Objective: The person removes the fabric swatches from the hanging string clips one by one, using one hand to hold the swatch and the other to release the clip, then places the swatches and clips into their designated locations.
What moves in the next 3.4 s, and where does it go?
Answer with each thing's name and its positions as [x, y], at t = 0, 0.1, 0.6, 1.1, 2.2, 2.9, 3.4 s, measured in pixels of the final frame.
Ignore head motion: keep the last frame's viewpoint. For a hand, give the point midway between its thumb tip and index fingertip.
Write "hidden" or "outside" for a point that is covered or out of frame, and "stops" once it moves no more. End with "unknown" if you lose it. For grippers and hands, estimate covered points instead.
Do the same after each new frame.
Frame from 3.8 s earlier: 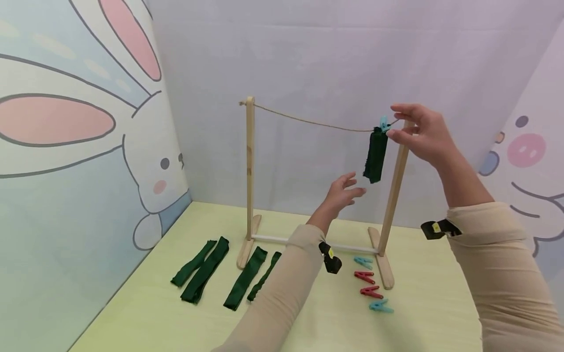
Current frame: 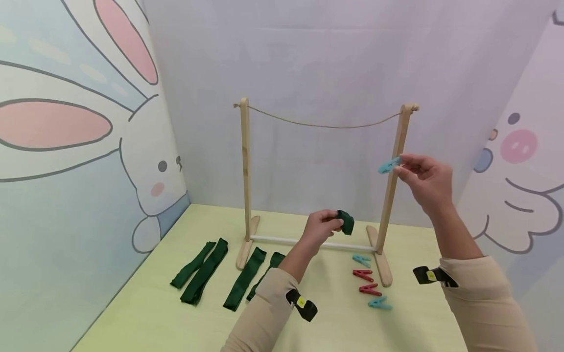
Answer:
dark green fabric swatch: [345, 222] [343, 224] [332, 234] [318, 243] [302, 274] [299, 281] [299, 283]
light blue clothespin: [389, 166] [388, 170] [386, 188] [380, 216] [386, 264] [385, 297] [394, 319]
left hand: [344, 220] [342, 222] [330, 232] [317, 242] [298, 280] [293, 296] [292, 304]
right hand: [404, 163] [403, 168] [399, 187] [392, 217] [393, 262] [398, 299] [407, 322]

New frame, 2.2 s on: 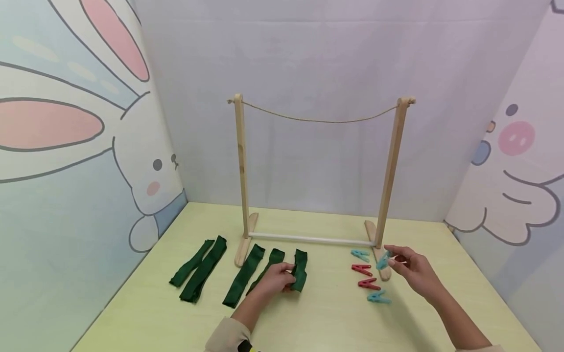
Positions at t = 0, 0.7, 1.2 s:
light blue clothespin: [383, 260] [383, 292] [392, 314]
left hand: [296, 277] [292, 293] [290, 301]
right hand: [391, 258] [396, 294] [405, 317]

